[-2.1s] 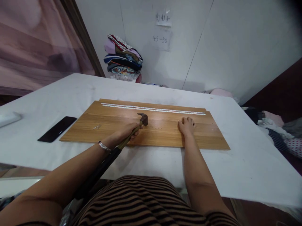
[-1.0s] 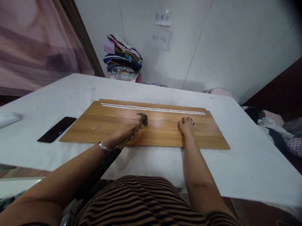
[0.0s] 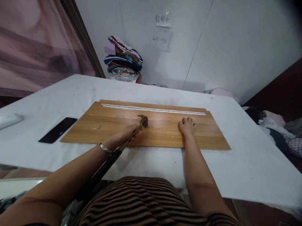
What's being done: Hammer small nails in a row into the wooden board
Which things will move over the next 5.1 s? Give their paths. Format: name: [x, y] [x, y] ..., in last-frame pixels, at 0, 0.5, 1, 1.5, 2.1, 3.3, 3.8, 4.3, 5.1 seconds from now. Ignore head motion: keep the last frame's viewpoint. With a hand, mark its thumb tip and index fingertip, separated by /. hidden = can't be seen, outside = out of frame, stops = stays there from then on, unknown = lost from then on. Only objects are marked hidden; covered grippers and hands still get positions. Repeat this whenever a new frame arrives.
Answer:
claw hammer with yellow and black handle: [123, 146] [122, 145] [139, 118] [161, 133] [157, 149] stops
left hand: [142, 123]/[142, 129] [141, 122]/[141, 128] [141, 89]/[141, 97] [162, 111]/[159, 116] [132, 123]/[133, 120] stops
right hand: [181, 121]/[181, 121] [182, 121]/[181, 120] [161, 118]/[159, 117] [151, 124]/[156, 121] [148, 141]/[153, 140] [146, 138]/[153, 139] [147, 138]/[152, 138] stops

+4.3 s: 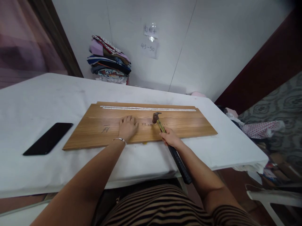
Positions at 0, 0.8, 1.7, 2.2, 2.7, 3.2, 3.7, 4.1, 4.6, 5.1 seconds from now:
left hand: [137, 122]/[136, 120] [137, 122]/[135, 120] [136, 122]/[136, 121] [136, 122]/[136, 121] [136, 122]/[136, 121] [136, 122]/[136, 121] [136, 122]/[135, 120] [136, 122]/[136, 122] [134, 130]/[137, 129] [104, 127]/[107, 129]

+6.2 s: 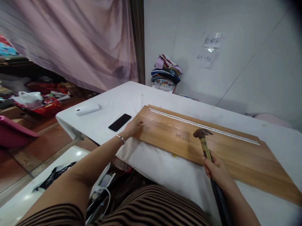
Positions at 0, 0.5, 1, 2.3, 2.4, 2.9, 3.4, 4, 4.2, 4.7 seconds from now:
left hand: [141, 124]/[143, 124] [144, 127]/[147, 128] [148, 129]/[148, 130] [148, 126]/[149, 129] [149, 127]/[149, 129] [145, 124]/[146, 126] [145, 126]/[147, 125] [150, 127]/[150, 128] [151, 127]/[151, 129] [149, 126]/[148, 129]

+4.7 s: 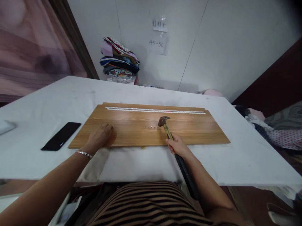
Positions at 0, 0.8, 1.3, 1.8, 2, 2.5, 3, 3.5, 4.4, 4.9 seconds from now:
claw hammer with yellow and black handle: [172, 144] [169, 143] [168, 143] [168, 144] [166, 142] [164, 142] [166, 142] [167, 142] [164, 142] [168, 142]
right hand: [164, 140]/[168, 139] [159, 139]/[163, 138] [159, 140]/[163, 138] [158, 139]/[163, 138] [157, 139]/[161, 137] [154, 139]/[158, 137] [157, 139]/[159, 138] [158, 140]/[162, 139] [155, 139]/[158, 138] [159, 139]/[162, 138]

